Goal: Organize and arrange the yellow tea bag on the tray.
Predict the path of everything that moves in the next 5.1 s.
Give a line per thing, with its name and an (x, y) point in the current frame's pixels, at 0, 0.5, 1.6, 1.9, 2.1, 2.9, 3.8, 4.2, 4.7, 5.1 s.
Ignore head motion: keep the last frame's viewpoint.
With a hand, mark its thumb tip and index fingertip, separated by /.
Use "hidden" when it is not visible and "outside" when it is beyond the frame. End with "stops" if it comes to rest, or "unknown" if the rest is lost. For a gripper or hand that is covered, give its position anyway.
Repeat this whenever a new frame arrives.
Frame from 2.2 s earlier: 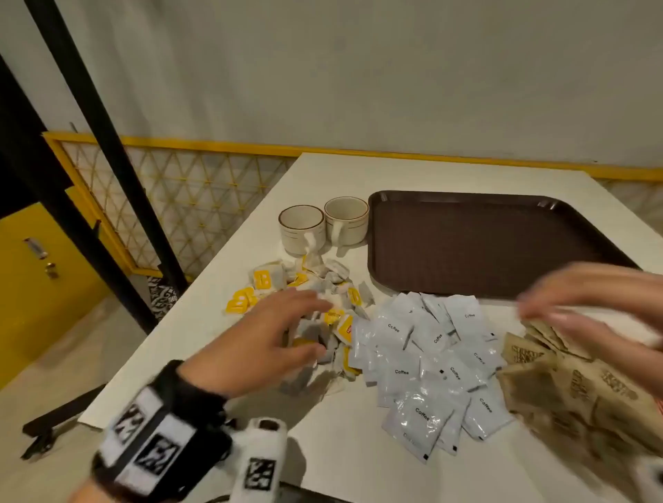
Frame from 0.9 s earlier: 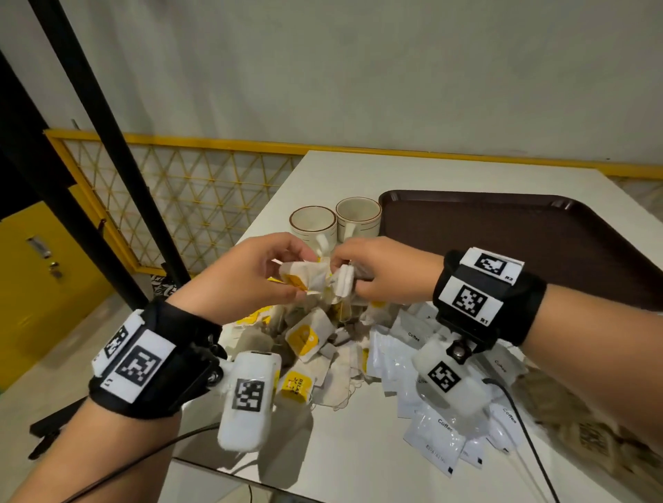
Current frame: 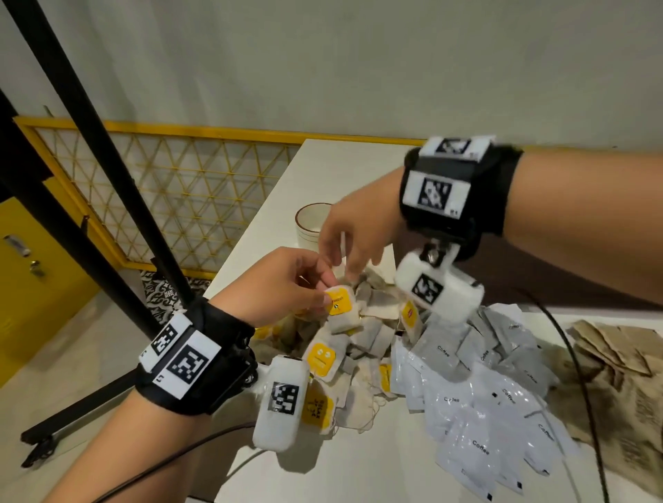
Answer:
small stack of yellow-tagged tea bags: (340, 306) (335, 303) (545, 264) (570, 283) (575, 279) (495, 286) (497, 298) (487, 286) (508, 304) (508, 295)
bunch of yellow-tagged tea bags: hidden (359, 316) (658, 235) (659, 221) outside (617, 283) (568, 323) (562, 342) (577, 358) (577, 358)
left hand: (328, 297)/(332, 289) (340, 302)/(339, 288) (600, 323)/(618, 291) (606, 313)/(625, 270) (616, 312)/(627, 250) (501, 282)/(498, 278) (497, 289)/(499, 287) (484, 279)/(482, 274) (512, 304)/(506, 289) (492, 286)/(503, 280)
right hand: (341, 279)/(327, 266) (360, 328)/(331, 298) (553, 247)/(555, 220) (558, 225)/(558, 196) (567, 217)/(565, 183) (534, 291)/(536, 277) (522, 329)/(520, 289) (524, 313)/(525, 289) (527, 302)/(523, 275) (578, 266)/(586, 260)

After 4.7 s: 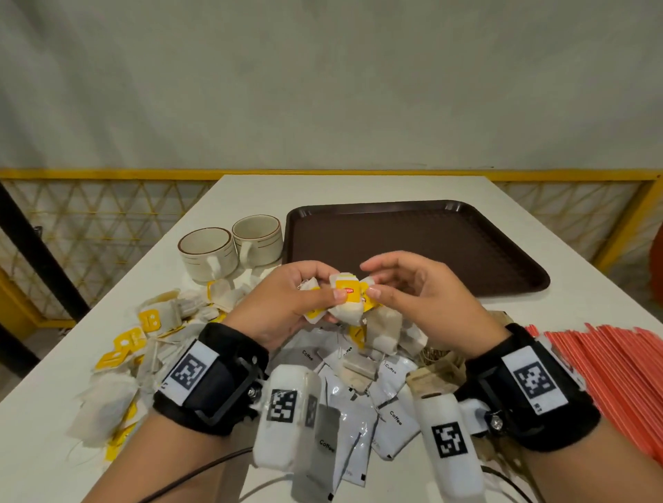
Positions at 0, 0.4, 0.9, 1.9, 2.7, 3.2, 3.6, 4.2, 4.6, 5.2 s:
small stack of yellow-tagged tea bags: (349, 297) (350, 288) (368, 296) (380, 283) (369, 295) (367, 283) (373, 292) (369, 284) (335, 269) (328, 274)
bunch of yellow-tagged tea bags: (385, 329) (385, 329) (385, 329) (385, 329) (385, 329) (385, 329) (385, 329) (385, 329) (380, 321) (374, 294)
left hand: (346, 294)/(349, 284) (340, 283)/(346, 275) (354, 292)/(354, 288) (343, 281)/(352, 262) (348, 271)/(364, 262) (353, 282)/(349, 284) (358, 288)/(365, 288) (357, 285)/(362, 283) (324, 279)/(326, 276) (321, 272)/(321, 276)
right hand: (367, 292)/(361, 268) (401, 254)/(400, 247) (374, 283)/(368, 256) (386, 276)/(378, 254) (377, 285)/(369, 275) (387, 272)/(381, 266) (378, 282)/(373, 272) (374, 282)/(376, 264) (371, 299)/(372, 284) (353, 336)/(325, 320)

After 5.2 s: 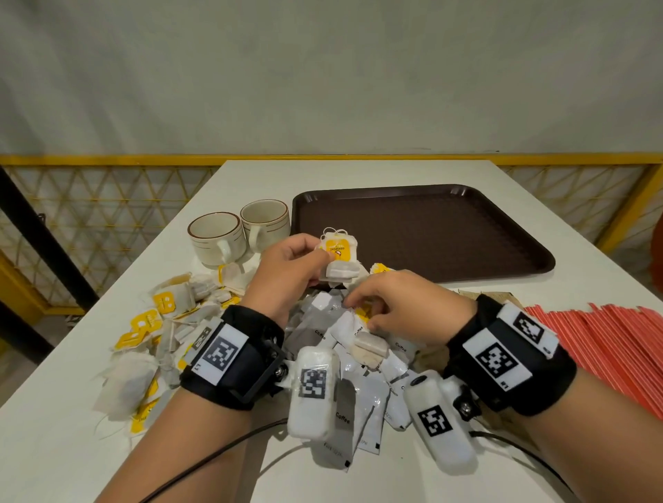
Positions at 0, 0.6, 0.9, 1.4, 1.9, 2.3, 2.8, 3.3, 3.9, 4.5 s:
small stack of yellow-tagged tea bags: (340, 256) (341, 256) (343, 257) (346, 260) (347, 262) (348, 262) (335, 217) (324, 195) (314, 192) (316, 190)
white tea bag with yellow tag: (363, 312) (397, 271) (414, 293) (430, 322) (394, 345) (396, 351) (391, 221) (367, 193) (329, 192) (324, 201)
left hand: (332, 254)/(333, 258) (335, 252)/(335, 257) (335, 253)/(336, 260) (338, 259)/(339, 264) (340, 261)/(342, 263) (340, 261)/(341, 264) (329, 214)/(328, 207) (317, 197)/(318, 189) (309, 196)/(310, 188) (308, 190)/(313, 187)
right hand: (364, 316)/(336, 301) (395, 258)/(384, 239) (418, 291)/(402, 270) (411, 315)/(403, 322) (402, 345)/(369, 335) (394, 345)/(388, 335) (390, 214)/(384, 208) (365, 187)/(367, 185) (331, 188)/(326, 183) (331, 205)/(322, 199)

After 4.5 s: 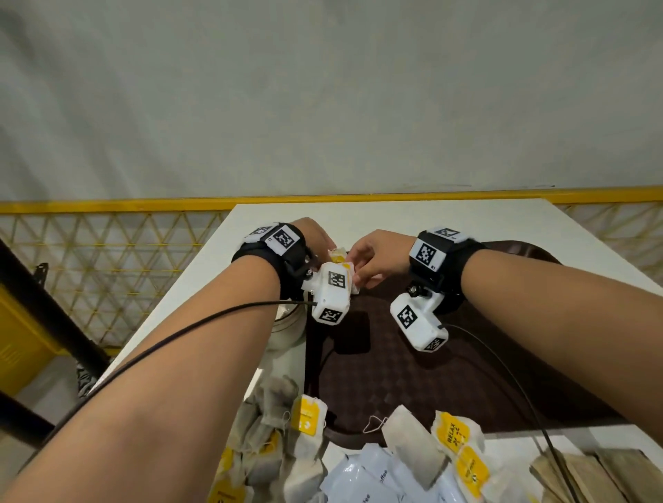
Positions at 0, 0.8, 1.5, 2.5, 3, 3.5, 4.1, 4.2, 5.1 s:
small stack of yellow-tagged tea bags: (338, 258) (340, 275) stops
white tea bag with yellow tag: (349, 275) (343, 286) stops
left hand: (328, 260)/(335, 254) (327, 262)/(339, 248) (320, 250)/(320, 251) unknown
right hand: (357, 281)/(347, 270) (358, 283)/(352, 278) (348, 262)/(352, 274) (345, 271)/(347, 268) stops

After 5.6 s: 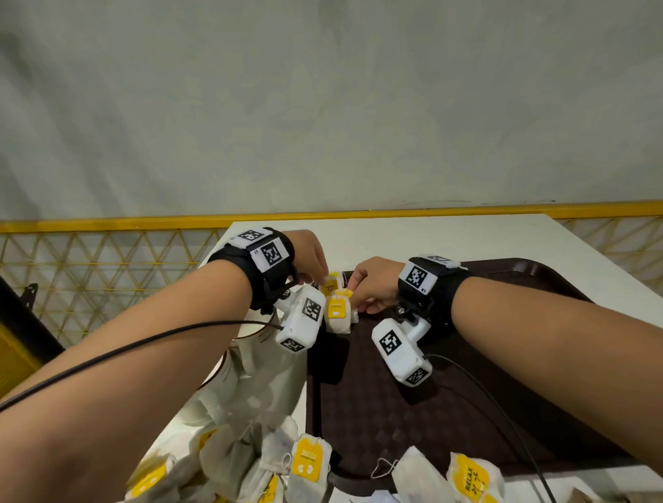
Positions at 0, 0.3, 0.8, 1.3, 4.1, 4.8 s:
small stack of yellow-tagged tea bags: (336, 297) (339, 300) (337, 306) (331, 289) (328, 290) (335, 318)
bunch of yellow-tagged tea bags: (468, 480) (468, 480) (468, 480) (468, 480) (468, 480) (461, 452)
white tea bag with yellow tag: (421, 478) (421, 478) (421, 478) (421, 478) (421, 478) (410, 440)
left hand: (324, 280)/(323, 275) (329, 300)/(325, 298) (326, 305)/(324, 302) (320, 296)/(315, 289) (314, 298)/(306, 297) (416, 480)/(420, 457)
right hand: (346, 307)/(349, 298) (357, 302)/(357, 292) (343, 294)/(339, 286) (337, 324)/(345, 316) (338, 289)/(335, 286) outside/(443, 469)

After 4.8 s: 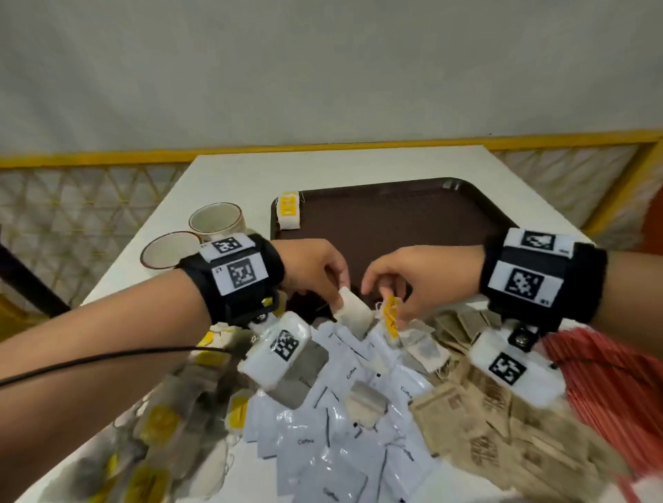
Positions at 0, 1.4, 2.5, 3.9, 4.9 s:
bunch of yellow-tagged tea bags: (390, 314) (362, 274) (341, 289) (356, 317) (331, 296)
white tea bag with yellow tag: (425, 348) (425, 348) (433, 357) (426, 368) (417, 351)
left hand: (345, 307)/(349, 295) (362, 264)/(365, 257) (339, 289)/(338, 283) (359, 332)/(357, 308) (329, 308)/(324, 286)
right hand: (391, 326)/(362, 298) (371, 274)/(367, 256) (414, 351)/(411, 332) (371, 321)/(365, 287) (403, 353)/(396, 338)

